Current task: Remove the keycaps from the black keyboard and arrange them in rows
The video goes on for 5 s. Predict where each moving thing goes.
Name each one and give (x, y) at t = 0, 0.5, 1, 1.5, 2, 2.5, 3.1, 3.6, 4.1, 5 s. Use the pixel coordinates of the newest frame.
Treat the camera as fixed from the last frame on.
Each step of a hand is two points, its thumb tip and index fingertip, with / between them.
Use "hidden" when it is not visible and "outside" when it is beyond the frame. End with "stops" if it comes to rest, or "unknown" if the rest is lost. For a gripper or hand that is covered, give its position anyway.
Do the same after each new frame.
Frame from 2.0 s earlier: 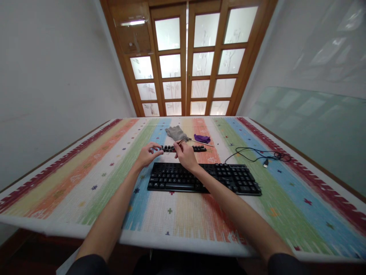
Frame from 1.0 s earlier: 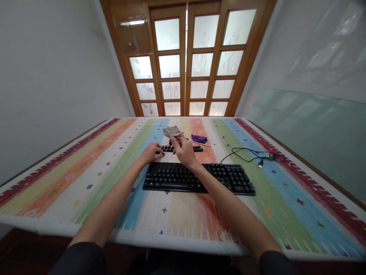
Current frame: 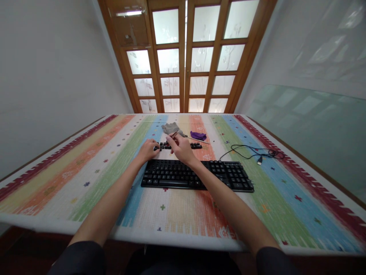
thin metal prying tool: (173, 134) (161, 150) (162, 152) (164, 153) (154, 158) (158, 153) (158, 151) (159, 150) (165, 147) (172, 144)
left hand: (159, 150)/(160, 150) (157, 157)/(158, 158) (157, 158)/(160, 159) (157, 159)/(160, 159) (155, 161)/(157, 163) (156, 159)/(160, 158) (157, 159)/(160, 160) (155, 163)/(159, 165) (155, 166)/(161, 163) (163, 164)/(165, 156)
right hand: (166, 137)/(166, 141) (155, 155)/(162, 160) (155, 157)/(157, 161) (159, 158)/(160, 161) (151, 164)/(154, 165) (153, 156)/(159, 161) (155, 155)/(157, 160) (155, 155)/(156, 160) (161, 151)/(161, 157) (166, 146)/(166, 151)

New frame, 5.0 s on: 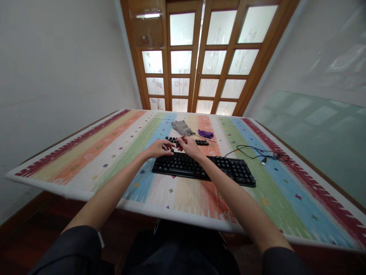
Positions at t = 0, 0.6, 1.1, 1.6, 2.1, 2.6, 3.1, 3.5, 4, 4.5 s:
thin metal prying tool: (182, 137) (186, 136) (188, 133) (191, 134) (194, 134) (194, 135) (194, 136) (193, 136) (190, 139) (180, 144)
left hand: (173, 154)/(175, 148) (173, 151)/(178, 147) (172, 149)/(173, 146) (172, 147)/(172, 144) (175, 149)/(176, 148) (173, 148)/(174, 148) (175, 147)/(175, 148) (174, 145)/(173, 146) (172, 145)/(172, 145) (172, 150)/(171, 153)
right hand: (177, 139)/(176, 143) (179, 136)/(179, 142) (183, 132)/(182, 138) (186, 133)/(185, 139) (189, 133)/(187, 139) (189, 134)/(188, 140) (188, 135)/(187, 140) (187, 135)/(187, 141) (186, 137)/(186, 143) (174, 147)/(176, 152)

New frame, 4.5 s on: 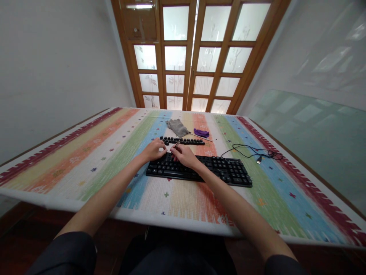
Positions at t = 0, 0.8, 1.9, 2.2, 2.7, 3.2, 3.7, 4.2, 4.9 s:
thin metal prying tool: (176, 145) (168, 146) (175, 143) (179, 140) (182, 140) (187, 140) (191, 142) (196, 141) (198, 141)
black keycap: hidden hidden hidden hidden (171, 154) (174, 151) (176, 150) (173, 149) (171, 145)
left hand: (167, 150)/(166, 153) (164, 153)/(166, 155) (164, 155)/(165, 154) (163, 154)/(169, 151) (172, 156)/(169, 154) (173, 151)/(171, 151) (176, 151)/(174, 152) (172, 150)/(172, 149) (171, 146)/(169, 147)
right hand: (169, 149)/(171, 153) (163, 150)/(168, 156) (171, 145)/(171, 150) (174, 141)/(174, 145) (176, 143)/(176, 147) (182, 141)/(181, 145) (185, 141)/(184, 145) (193, 140)/(191, 145) (195, 141)/(192, 145)

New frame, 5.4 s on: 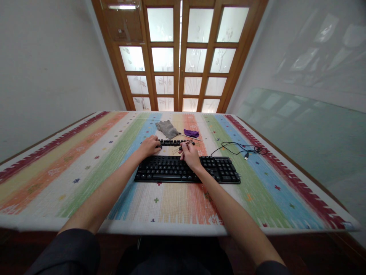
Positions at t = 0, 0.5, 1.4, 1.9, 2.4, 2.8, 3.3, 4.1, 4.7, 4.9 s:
thin metal prying tool: (186, 143) (186, 143) (169, 149) (162, 152) (163, 147) (173, 144) (178, 144) (181, 147) (187, 145) (188, 144)
left hand: (160, 148)/(159, 148) (160, 147)/(159, 145) (159, 157)/(158, 160) (159, 156)/(157, 161) (159, 157)/(157, 160) (156, 156)/(161, 155) (167, 157)/(166, 156) (164, 159)/(165, 158) (167, 152)/(165, 151) (168, 150)/(166, 149)
right hand: (182, 142)/(180, 146) (182, 142)/(181, 146) (163, 152)/(163, 155) (156, 157)/(160, 162) (160, 148)/(161, 155) (167, 146)/(168, 150) (173, 146)/(172, 148) (175, 150)/(173, 151) (184, 143)/(179, 146) (186, 142)/(181, 144)

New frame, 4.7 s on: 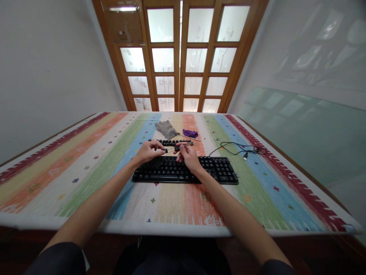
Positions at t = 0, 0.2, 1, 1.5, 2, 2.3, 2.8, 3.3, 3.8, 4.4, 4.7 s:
thin metal prying tool: (184, 145) (185, 144) (180, 149) (182, 149) (183, 148) (183, 149) (182, 150) (182, 150) (181, 150) (171, 153) (161, 155)
left hand: (164, 152)/(163, 151) (165, 150)/(164, 149) (164, 159)/(165, 159) (164, 157)/(165, 156) (160, 151)/(160, 152) (161, 150)/(161, 150) (162, 149)/(162, 150) (162, 148)/(162, 149) (162, 148)/(162, 149) (161, 160)/(159, 163) (160, 160)/(159, 163)
right hand: (180, 144)/(177, 146) (183, 142)/(179, 144) (176, 149)/(174, 151) (177, 148)/(176, 151) (179, 148)/(177, 151) (179, 149)/(177, 151) (178, 149)/(176, 152) (177, 150)/(175, 152) (177, 151)/(175, 154) (165, 156)/(165, 159) (157, 161)/(158, 164)

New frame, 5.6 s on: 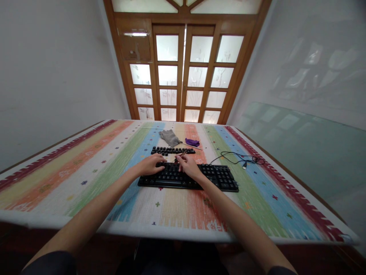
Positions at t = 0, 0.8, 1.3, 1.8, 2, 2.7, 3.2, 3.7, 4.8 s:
thin metal prying tool: (181, 154) (194, 152) (201, 151) (202, 151) (202, 150) (201, 151) (200, 152) (199, 152) (183, 159)
black keycap: hidden (177, 158) (179, 163) (176, 157) (172, 158) (170, 156) stops
left hand: (164, 168)/(168, 163) (178, 165)/(179, 159) (178, 168)/(180, 168) (172, 160)/(177, 160) (171, 160)/(173, 162) (170, 158)/(171, 159) (170, 156)/(170, 157) (170, 156)/(170, 156) (168, 165)/(169, 166)
right hand: (176, 156)/(175, 160) (189, 153)/(186, 154) (196, 150)/(192, 153) (197, 150)/(194, 153) (197, 150)/(194, 153) (195, 151)/(193, 154) (195, 152)/(192, 154) (193, 153)/(191, 155) (176, 161)/(176, 164)

